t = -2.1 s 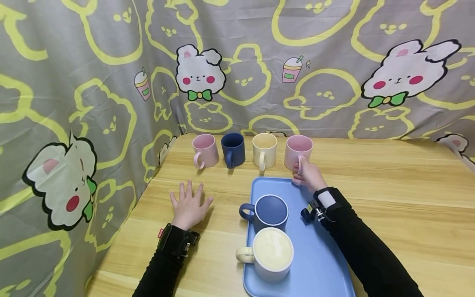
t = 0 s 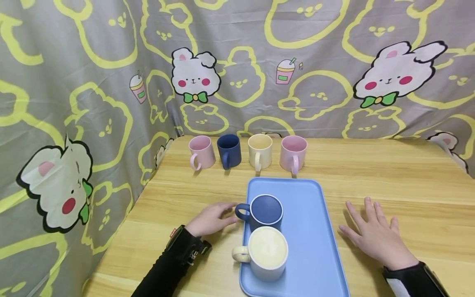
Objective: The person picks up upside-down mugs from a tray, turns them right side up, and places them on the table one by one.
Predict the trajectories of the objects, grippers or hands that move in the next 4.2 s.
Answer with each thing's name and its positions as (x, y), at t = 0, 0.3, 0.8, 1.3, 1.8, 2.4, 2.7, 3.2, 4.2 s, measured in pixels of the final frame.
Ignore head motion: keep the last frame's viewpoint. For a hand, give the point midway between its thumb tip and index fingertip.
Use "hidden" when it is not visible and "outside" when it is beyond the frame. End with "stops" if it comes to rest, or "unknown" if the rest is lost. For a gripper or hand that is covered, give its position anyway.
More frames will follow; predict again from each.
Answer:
dark blue mug: (264, 214) (264, 214) (271, 213) (272, 213) (272, 204) (269, 209) (268, 210) (285, 195) (331, 165)
left hand: (243, 213) (248, 217) (254, 203) (269, 197) (275, 190) (276, 190) (278, 194) (241, 185) unknown

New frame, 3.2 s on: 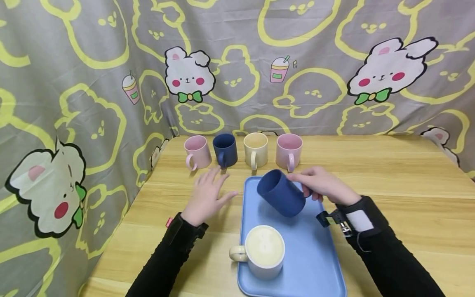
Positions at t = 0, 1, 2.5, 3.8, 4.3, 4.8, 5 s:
dark blue mug: (281, 193) (327, 162) (325, 154) stops
right hand: (301, 186) (343, 166) (333, 164) (347, 205) stops

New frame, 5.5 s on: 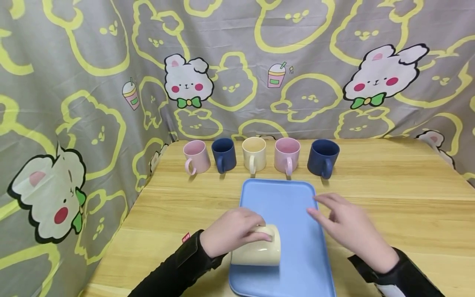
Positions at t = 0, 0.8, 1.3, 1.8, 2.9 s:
cream mug: (257, 247) (260, 253) (265, 251) (310, 204) hidden
left hand: (271, 238) (284, 239) (269, 228) (217, 194) unknown
right hand: (314, 206) (271, 241) (283, 242) (348, 208) unknown

